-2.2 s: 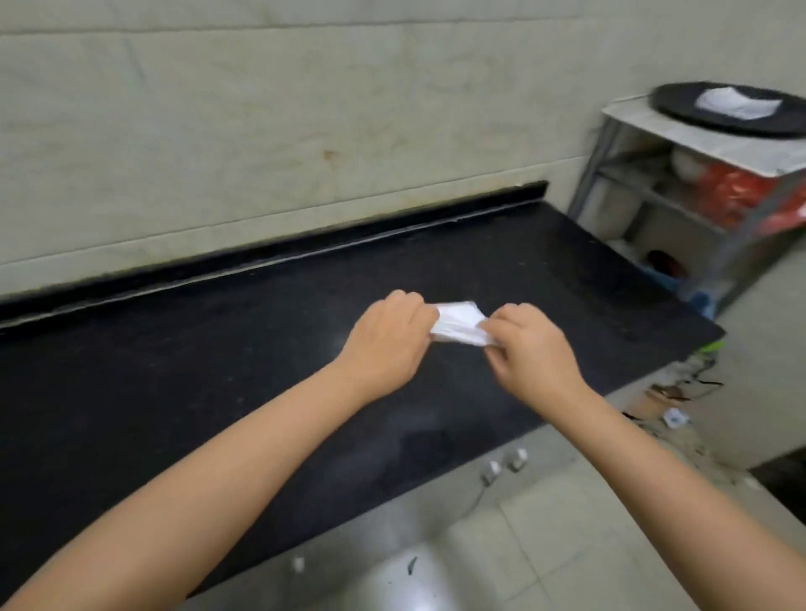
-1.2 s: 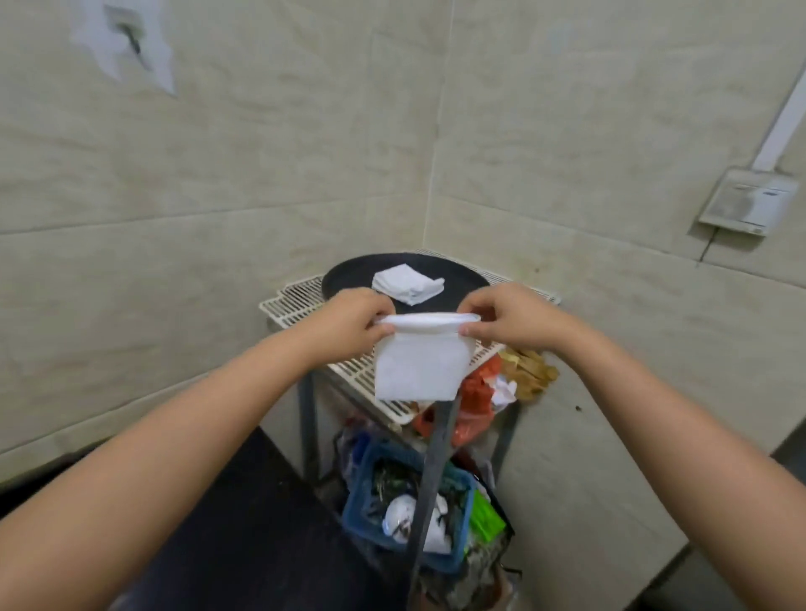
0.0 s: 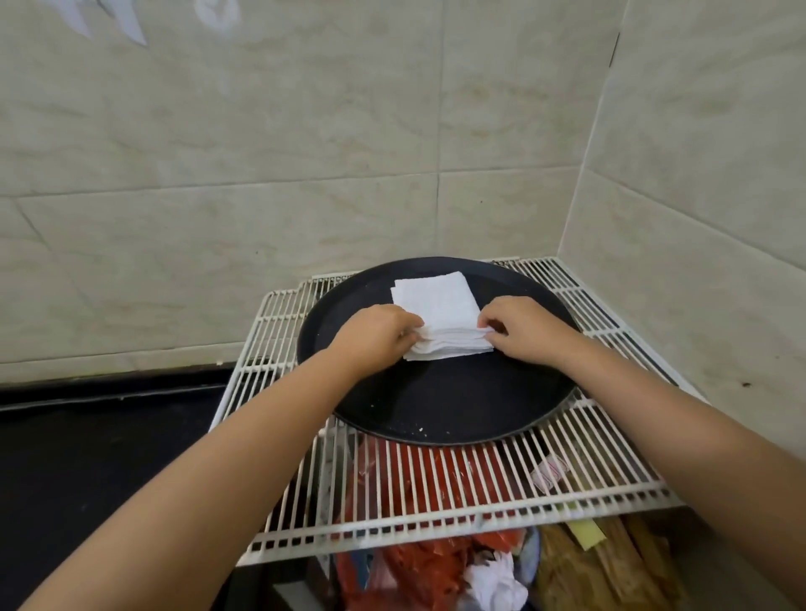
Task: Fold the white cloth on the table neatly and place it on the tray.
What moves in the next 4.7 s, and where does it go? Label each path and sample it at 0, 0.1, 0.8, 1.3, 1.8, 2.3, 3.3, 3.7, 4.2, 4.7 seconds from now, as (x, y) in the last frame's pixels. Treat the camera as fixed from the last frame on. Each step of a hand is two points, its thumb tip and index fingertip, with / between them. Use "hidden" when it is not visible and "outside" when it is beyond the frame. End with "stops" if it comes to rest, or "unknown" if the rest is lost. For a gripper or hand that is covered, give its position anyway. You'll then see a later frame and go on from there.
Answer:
white cloth: (438, 306) (438, 304) (417, 325) hidden hidden hidden hidden hidden hidden hidden
left hand: (416, 327)/(421, 317) (412, 327)/(416, 317) (174, 387)/(177, 363) unknown
right hand: (487, 328)/(483, 331) (488, 323)/(483, 329) (311, 347)/(321, 336) unknown

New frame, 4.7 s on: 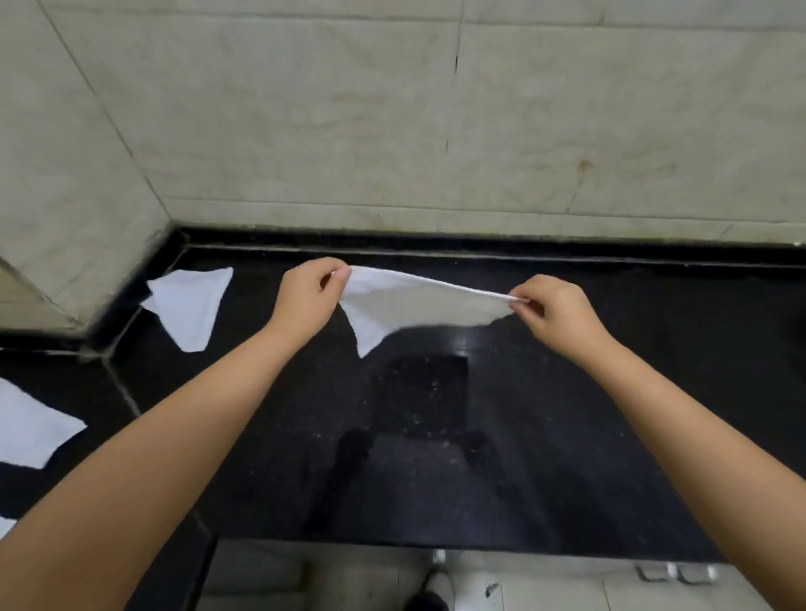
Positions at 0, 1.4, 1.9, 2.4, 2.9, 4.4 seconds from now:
white cloth: (416, 304) (435, 404) (428, 337) (422, 395) (424, 395) (386, 393)
left hand: (341, 264)/(348, 271) (373, 370)/(372, 364) (369, 321)/(361, 323) (349, 437)/(347, 440) (379, 399)/(360, 366) (369, 413)/(372, 393)
right hand: (516, 302)/(512, 303) (498, 373)/(491, 370) (508, 333)/(497, 323) (497, 454)/(484, 432) (489, 413)/(502, 417) (419, 442)/(406, 425)

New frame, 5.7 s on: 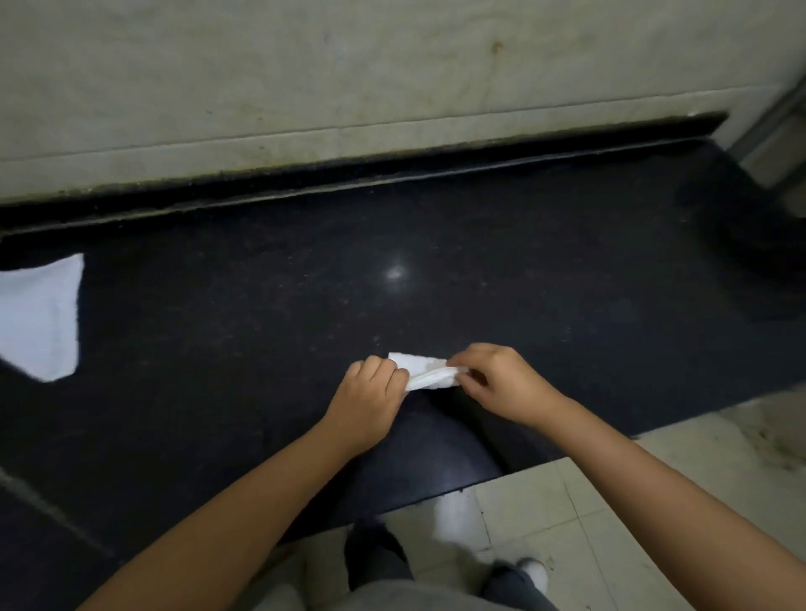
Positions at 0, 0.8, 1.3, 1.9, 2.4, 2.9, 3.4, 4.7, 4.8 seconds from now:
white cloth: (426, 373) outside outside outside outside outside outside hidden hidden
left hand: (395, 385)/(393, 384) outside outside outside outside outside outside unknown
right hand: (459, 372)/(446, 360) outside outside outside outside outside outside outside outside

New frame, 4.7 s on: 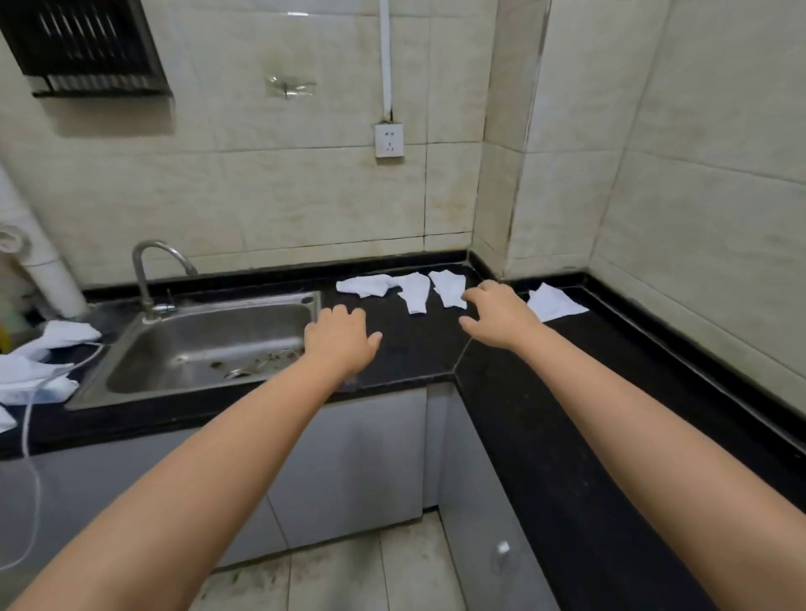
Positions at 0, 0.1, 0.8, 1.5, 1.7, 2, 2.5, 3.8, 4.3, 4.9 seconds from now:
white cloth: (413, 291) (413, 291) (413, 291) (418, 287) (437, 292) (481, 314) (531, 369) (609, 421) (591, 452) (590, 463)
left hand: (378, 329)/(354, 317) (372, 313)/(351, 304) (379, 301)/(373, 301) (422, 300)/(423, 308) (424, 292)/(422, 302) (467, 308)/(471, 312) (516, 395)/(523, 388) (550, 388)/(540, 386) (576, 398)/(572, 404) (583, 405)/(586, 411)
right hand: (462, 316)/(464, 293) (450, 304)/(454, 285) (422, 312)/(425, 311) (446, 301)/(447, 305) (465, 279)/(471, 290) (510, 299)/(509, 300) (591, 403)/(583, 405) (638, 498)/(623, 491) (680, 500)/(666, 502) (668, 510)/(667, 513)

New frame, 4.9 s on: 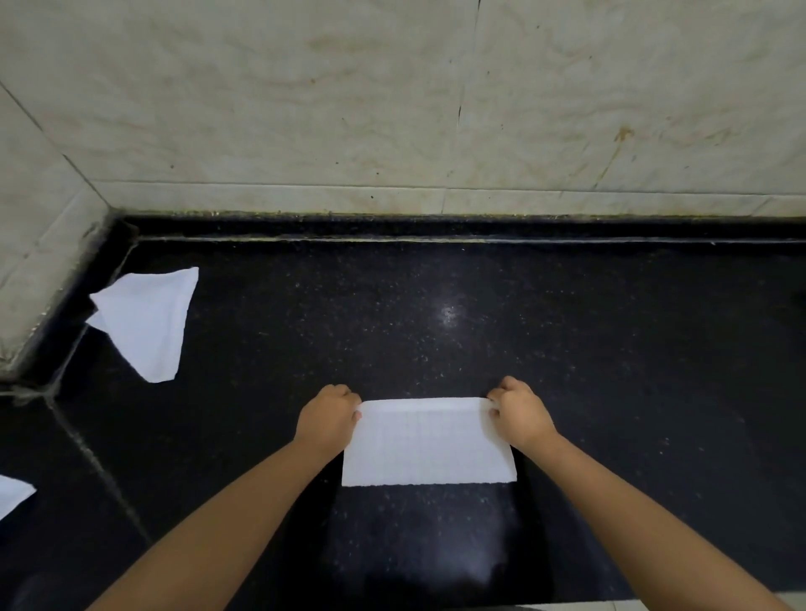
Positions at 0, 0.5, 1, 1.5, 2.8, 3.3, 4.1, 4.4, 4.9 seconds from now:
white cloth: (428, 442) (429, 351) (426, 432) (426, 433) (370, 432) (382, 432) outside outside outside
left hand: (357, 400)/(358, 394) (331, 375)/(336, 371) (373, 454)/(361, 424) (384, 439)/(359, 395) (287, 501)/(279, 464) (375, 538)/(370, 491) outside outside outside
right hand: (499, 402)/(490, 397) (530, 375)/(511, 359) (511, 446)/(526, 442) (499, 456)/(503, 464) (375, 474)/(368, 451) (419, 463)/(411, 462) outside outside outside

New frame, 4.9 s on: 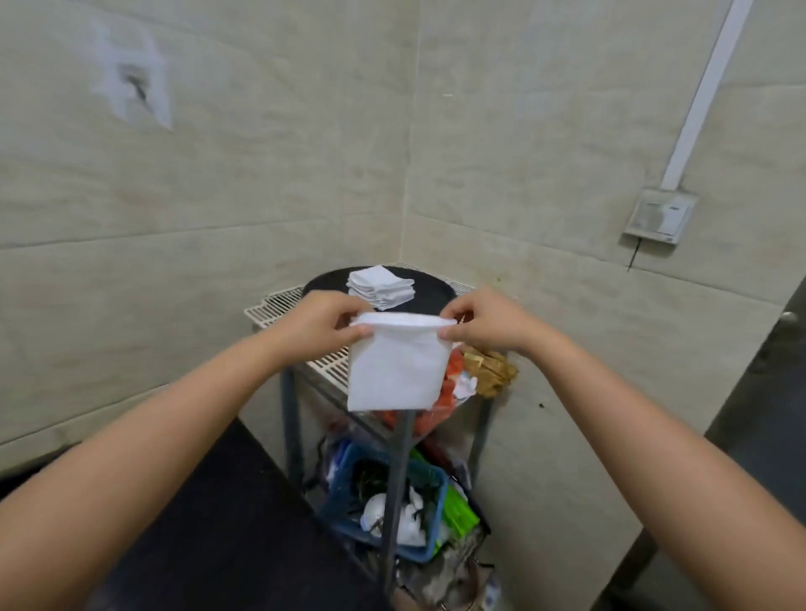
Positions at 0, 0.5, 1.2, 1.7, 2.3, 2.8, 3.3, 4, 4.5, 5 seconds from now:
white cloth: (398, 362) (406, 245) (396, 265) (403, 278) hidden hidden hidden hidden hidden hidden
left hand: (370, 328)/(372, 324) (376, 231)/(373, 231) (381, 281)/(373, 277) (333, 291)/(314, 287) unknown
right hand: (439, 332)/(436, 331) (420, 231)/(415, 234) (408, 274)/(400, 277) (380, 265)/(365, 259) unknown

